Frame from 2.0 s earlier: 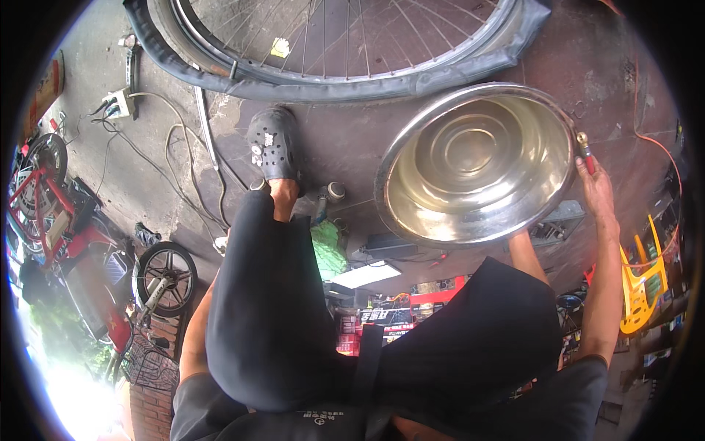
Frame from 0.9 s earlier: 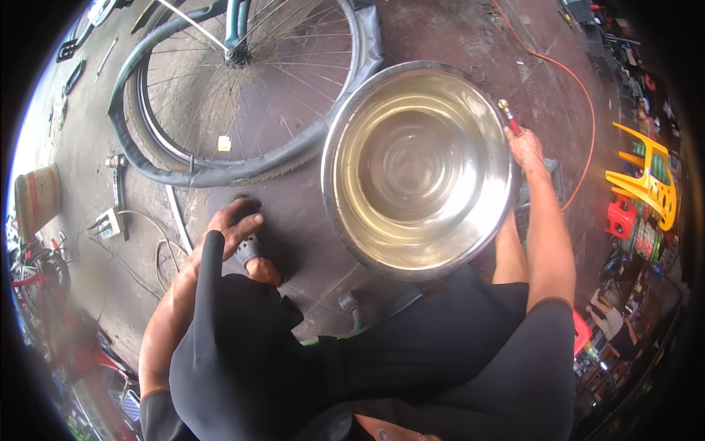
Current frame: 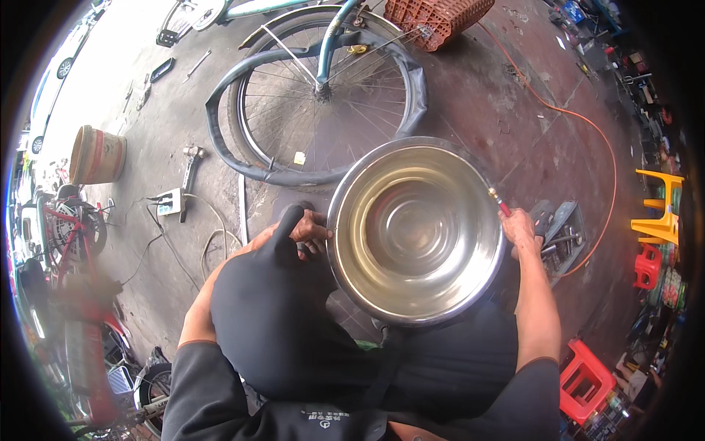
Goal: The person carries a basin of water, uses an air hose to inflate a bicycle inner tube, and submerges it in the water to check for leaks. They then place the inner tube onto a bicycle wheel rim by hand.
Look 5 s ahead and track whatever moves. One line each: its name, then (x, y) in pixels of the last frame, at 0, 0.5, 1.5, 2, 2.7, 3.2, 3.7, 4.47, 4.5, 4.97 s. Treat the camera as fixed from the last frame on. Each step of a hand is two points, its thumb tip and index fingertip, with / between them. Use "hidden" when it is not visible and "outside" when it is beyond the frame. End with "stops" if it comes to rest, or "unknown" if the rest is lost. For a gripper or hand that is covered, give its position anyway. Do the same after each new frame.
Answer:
stainless steel basin: (416, 232) (391, 243) (387, 249) (387, 249) (387, 249) (387, 249) (387, 249) (387, 249) (387, 249) (378, 249)
air hose with red and brass nozzle: (503, 207) (482, 213) (504, 131) (501, 143) (409, 202) (401, 202) (395, 207) (523, 205) (527, 209) (518, 234)
black bicycle inner tube: (303, 176) (303, 176) (302, 164) (302, 77) (312, 219) (314, 222) (313, 227) (350, 257) (353, 256) (345, 252)
left hand: (330, 234)/(332, 236) (296, 266)/(306, 259) (253, 149)/(255, 147) (248, 40)/(263, 34) (366, 227)/(372, 212) (365, 226)/(367, 212) (362, 230)/(361, 221) (333, 242)/(339, 242) (329, 240)/(336, 240) (324, 238)/(325, 241)
right hand: (501, 212)/(506, 216) (478, 219)/(484, 221) (489, 120)/(483, 118) (495, 133)/(482, 128) (405, 207)/(400, 206) (400, 205)/(395, 208) (391, 218)/(394, 212) (518, 199)/(523, 197) (524, 201)/(529, 200) (468, 209)/(477, 208)

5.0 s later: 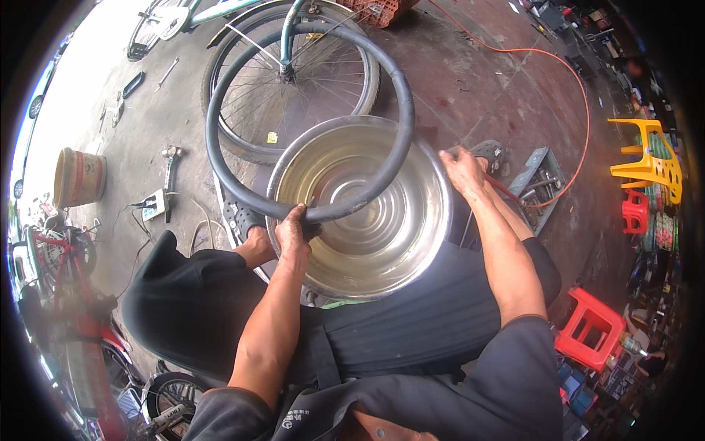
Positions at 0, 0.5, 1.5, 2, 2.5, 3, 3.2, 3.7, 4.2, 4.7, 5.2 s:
black bicycle inner tube: (327, 213) (348, 218) (360, 210) (359, 210) (357, 211) (351, 220) (326, 199) (327, 205) (342, 259) (322, 234) (338, 247)
left hand: (305, 205)/(308, 209) (328, 216)/(322, 219) (321, 213)/(316, 217) (322, 210)/(316, 213) (321, 214)/(316, 219) (311, 213)/(305, 214) (258, 186)/(244, 197) (230, 168)/(230, 170) (236, 161)/(238, 163) (249, 203)/(241, 201) (270, 215)/(262, 217)
right hand: (440, 156)/(449, 157) (385, 187)/(390, 187) (396, 184)/(411, 191) (395, 184)/(411, 192) (395, 186)/(407, 198) (432, 96)/(447, 102) (397, 72)/(413, 65) (363, 46)/(371, 37) (411, 126)/(409, 132) (367, 102)/(366, 106) (398, 176)/(399, 175)

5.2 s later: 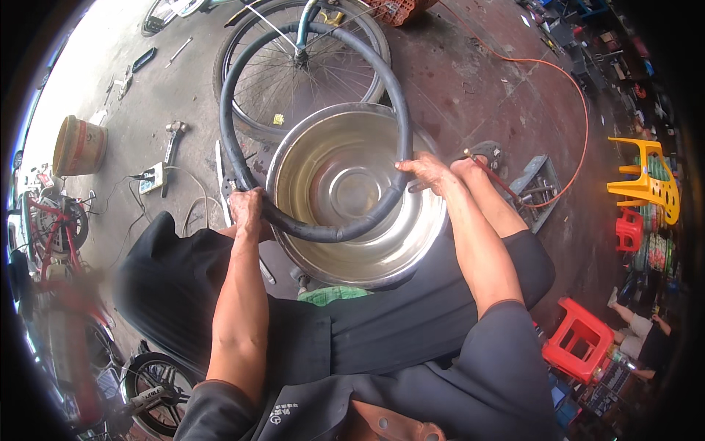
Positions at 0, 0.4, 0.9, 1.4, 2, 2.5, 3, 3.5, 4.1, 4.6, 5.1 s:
black bicycle inner tube: (331, 234) (337, 202) (352, 200) (349, 208) (353, 201) stops
left hand: (265, 199)/(256, 201) (276, 186)/(263, 177) (326, 213)/(322, 201) (315, 216)/(324, 205) (322, 209)/(326, 203) (327, 212)/(330, 195) (341, 210)/(342, 202) (342, 206)/(339, 203) (342, 207)/(339, 198) (342, 206)/(340, 198) (351, 206)/(340, 197)
right hand: (396, 164)/(396, 165) (398, 157)/(403, 163) (405, 156)/(410, 165) (385, 184)/(389, 189) (385, 182)/(398, 191) (382, 183)/(393, 192) (381, 181)/(388, 186) (372, 179)/(376, 183) (373, 183)/(383, 192) stops

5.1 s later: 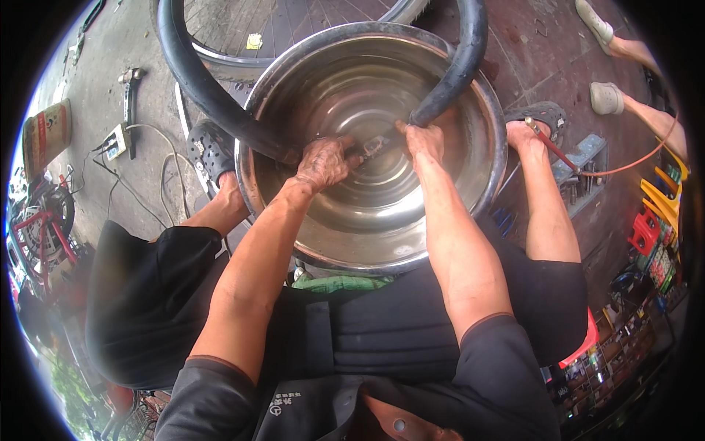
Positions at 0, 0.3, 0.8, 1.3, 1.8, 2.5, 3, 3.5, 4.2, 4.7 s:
black bicycle inner tube: (372, 146) (381, 144) (377, 146) (376, 147) (376, 147) (376, 148) (380, 148) (372, 172) (374, 149) (367, 151)
left hand: (364, 160)/(349, 142) (383, 149)/(355, 150) (366, 161)/(357, 151) (358, 165)/(354, 151) (357, 163)/(354, 150) (358, 163)/(354, 151) (361, 165)/(361, 151) (322, 112)/(328, 99) unknown
right hand: (397, 123)/(409, 131) (396, 123)/(407, 134) (398, 123)/(409, 132) (396, 123)/(407, 134) (397, 123)/(408, 133) (396, 124)/(408, 133) (399, 127)/(413, 131) (412, 145)/(413, 138) (449, 144)/(439, 149) (441, 147)/(436, 151)

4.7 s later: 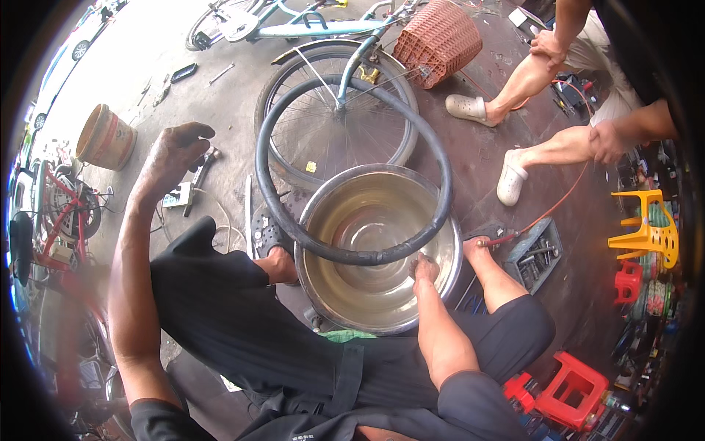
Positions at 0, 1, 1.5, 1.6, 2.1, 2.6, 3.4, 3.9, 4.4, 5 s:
black bicycle inner tube: (369, 258) (370, 260) (372, 259) (374, 259) (384, 257) (383, 257) (375, 258) (378, 258) (378, 257) (362, 253)
right hand: (420, 251)/(417, 256) (431, 225)/(431, 228) (421, 251)/(419, 254) (420, 254)/(418, 256) (416, 252)/(414, 257) (415, 253)/(413, 256) (414, 254)/(412, 256) (417, 251)/(415, 254) (430, 244)/(423, 249) (437, 212)/(429, 219)

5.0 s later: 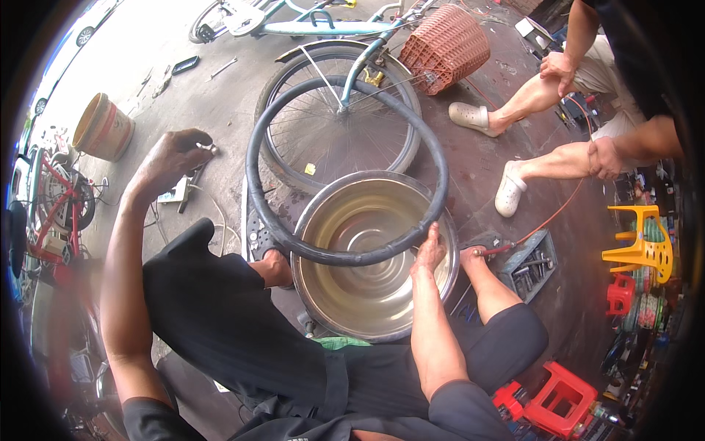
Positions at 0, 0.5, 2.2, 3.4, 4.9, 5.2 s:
stainless steel basin: (374, 254) (374, 254) (374, 254) (374, 254) (374, 254) (444, 295)
black bicycle inner tube: (358, 259) (346, 251) (378, 254) stops
left hand: (204, 153)/(208, 145) (197, 158)/(201, 149) (236, 114)/(248, 106) (230, 142)/(236, 134) (234, 124)/(239, 111) (228, 119)/(233, 107)
right hand: (436, 223)/(427, 229) (419, 225)/(409, 230) (607, 261)/(604, 261) (446, 344)/(457, 343) (426, 322)/(427, 325) (447, 322)/(443, 327)

